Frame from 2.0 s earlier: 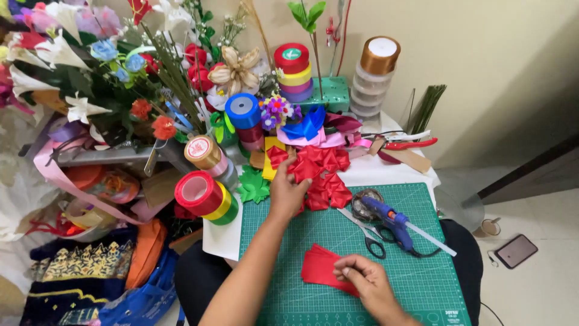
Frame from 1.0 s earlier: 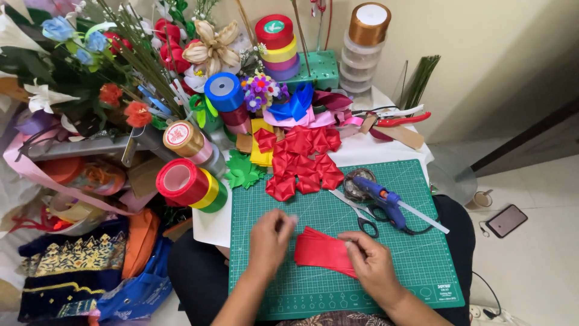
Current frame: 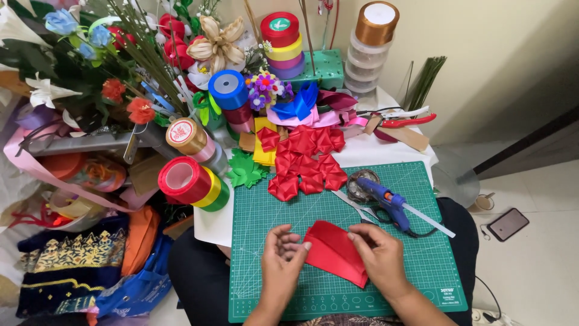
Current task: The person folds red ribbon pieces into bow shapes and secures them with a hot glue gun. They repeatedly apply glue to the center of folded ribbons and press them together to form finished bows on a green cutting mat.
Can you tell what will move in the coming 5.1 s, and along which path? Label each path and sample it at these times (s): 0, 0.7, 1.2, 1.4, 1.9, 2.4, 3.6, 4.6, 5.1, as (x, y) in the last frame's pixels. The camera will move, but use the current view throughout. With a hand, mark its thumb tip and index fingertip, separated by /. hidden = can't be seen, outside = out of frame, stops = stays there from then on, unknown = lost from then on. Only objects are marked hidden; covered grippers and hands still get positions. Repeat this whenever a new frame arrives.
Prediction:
red ribbon strip: (334, 246) (332, 251) (310, 253) (306, 257) (306, 259) (310, 261) (310, 260) (287, 217) (288, 210)
blue hot glue gun: (387, 198) (387, 198) (385, 197) (388, 197) (377, 247) (378, 247) (377, 246) (373, 265) (366, 264)
left hand: (306, 244)/(292, 228) (323, 243)/(325, 234) (305, 233)/(311, 241) (302, 236)/(306, 248) (303, 241)/(304, 252) (307, 244)/(307, 256) (308, 245)/(305, 258) (278, 202)/(277, 220) (280, 196)/(281, 211)
right hand: (351, 235)/(350, 229) (352, 252)/(353, 242) (378, 210)/(390, 203) (385, 207)/(391, 204) (376, 261)/(373, 245) (377, 257)/(375, 250) (375, 256)/(375, 253) (372, 275)/(366, 263) (366, 274)/(365, 267)

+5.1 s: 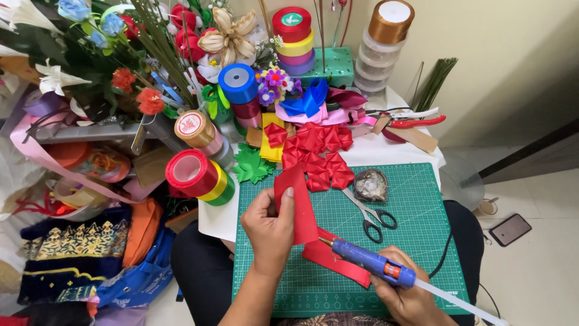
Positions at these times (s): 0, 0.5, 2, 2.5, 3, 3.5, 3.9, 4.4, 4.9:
red ribbon strip: (298, 206) (297, 206) (331, 253) (352, 275) (349, 220) (343, 226) (336, 223) (332, 227) (328, 227)
blue hot glue gun: (374, 263) (373, 261) (394, 195) stops
left hand: (289, 191)/(289, 207) (289, 191)/(290, 204) (339, 243)/(345, 241) (358, 268)/(364, 269) (331, 232)/(352, 219) (345, 231)/(352, 236) (344, 231)/(359, 229) (352, 235)/(353, 228) (352, 233)/(349, 230)
right hand: (372, 273)/(371, 266) (372, 273)/(371, 268) (387, 247)/(383, 226) (365, 256)/(369, 261) (377, 237)/(376, 234) (370, 245)/(369, 238) (367, 239)/(369, 236) (360, 235)/(364, 235) (355, 235)/(360, 237)

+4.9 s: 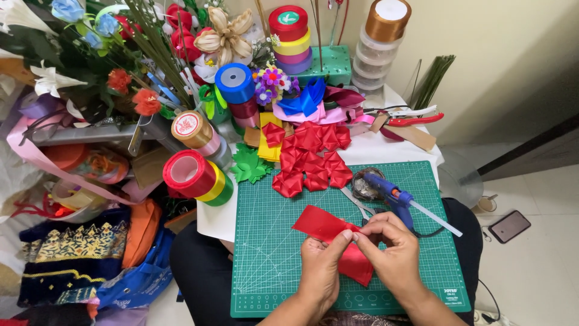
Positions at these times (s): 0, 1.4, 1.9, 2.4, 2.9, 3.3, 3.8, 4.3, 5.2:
red ribbon strip: (326, 226) (318, 227) (318, 225) (328, 214) (339, 231) (341, 236) (348, 241) (333, 251) (330, 253)
left hand: (350, 231)/(347, 229) (340, 229)/(328, 210) (340, 227)/(325, 209) (339, 228)/(332, 215) (341, 235)/(340, 213) (339, 239)/(339, 214) (342, 242)/(347, 222) (331, 230)/(336, 209) (332, 232)/(335, 208)
right hand: (354, 234)/(358, 236) (350, 240)/(356, 229) (351, 240)/(356, 230) (357, 233)/(364, 225) (359, 233)/(365, 209) (371, 228)/(380, 194) (360, 232)/(359, 220) (362, 247)/(350, 237) (359, 256)/(345, 247)

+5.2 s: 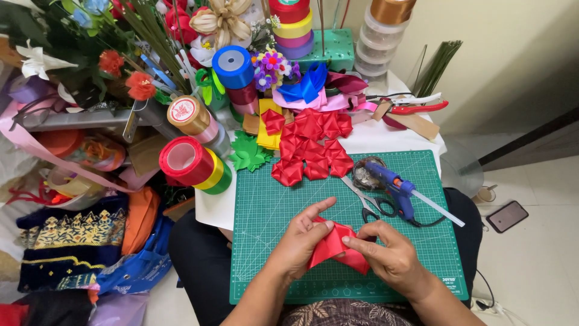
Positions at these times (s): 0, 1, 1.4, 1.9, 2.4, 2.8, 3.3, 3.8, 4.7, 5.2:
red ribbon strip: (331, 243) (329, 242) (330, 238) (332, 227) (338, 227) (338, 226) (337, 227) (340, 230) (342, 218) (342, 216)
left hand: (333, 222)/(337, 197) (338, 230)/(331, 198) (335, 225)/(324, 195) (328, 217)/(306, 186) (336, 222)/(315, 189) (335, 221)/(314, 189) (333, 221)/(315, 190) (338, 223)/(321, 191) (334, 226)/(316, 195) (338, 228)/(316, 195)
right hand: (360, 246)/(346, 236) (356, 249)/(342, 236) (350, 251)/(340, 227) (347, 232)/(340, 229) (342, 231)/(344, 237) (341, 231)/(342, 237) (347, 231)/(344, 232) (352, 222)/(352, 224) (354, 223)/(349, 215) (345, 227)/(349, 236)

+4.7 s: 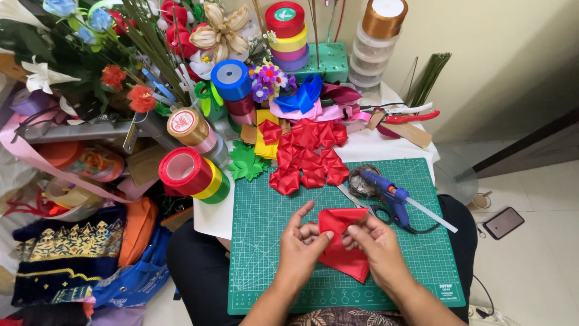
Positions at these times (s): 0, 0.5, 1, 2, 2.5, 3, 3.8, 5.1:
red ribbon strip: (337, 225) (338, 223) (319, 211) (311, 204) (312, 206) (314, 206) (314, 205) (319, 211)
blue hot glue gun: (388, 190) (388, 190) (388, 190) (382, 239) (372, 242) (371, 241) (372, 242) (381, 233)
left hand: (330, 233)/(312, 203) (334, 235)/(312, 203) (319, 228)/(304, 204) (316, 224)/(307, 214) (317, 225)/(309, 219) (320, 227)/(312, 218) (320, 227)/(314, 217) (324, 229)/(319, 221)
right hand: (349, 230)/(344, 222) (341, 234)/(345, 242) (373, 231)/(374, 226) (380, 251)/(379, 234) (370, 253)/(371, 245) (370, 254)/(372, 245) (370, 253)/(372, 248) (378, 244)/(380, 237)

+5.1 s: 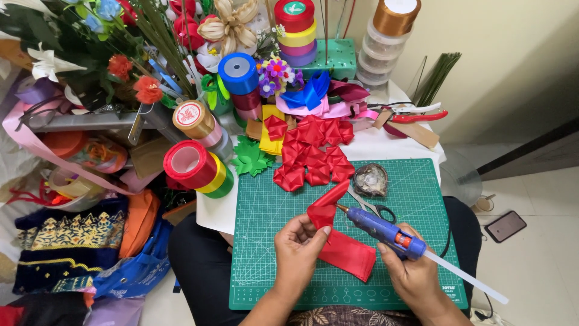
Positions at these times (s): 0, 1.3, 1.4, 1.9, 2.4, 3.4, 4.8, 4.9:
red ribbon strip: (324, 209) (313, 203) (313, 203) (310, 201) (325, 211) (328, 217) (337, 224) (339, 224)
blue hot glue gun: (386, 234) (405, 196) (401, 192) (396, 196) stops
left hand: (328, 228)/(323, 219) (320, 223)/(314, 217) (320, 223)/(315, 217) (317, 220)/(313, 215) (332, 230)/(328, 223) (332, 229)/(329, 225) (337, 237)/(330, 238) (338, 237)/(332, 239)
right hand: (382, 244)/(384, 238) (399, 206)/(403, 209) (397, 201)/(399, 205) (404, 229)/(423, 222) (343, 243)/(337, 236) (337, 236)/(339, 239) (340, 239)/(347, 241) (340, 239)/(346, 240)

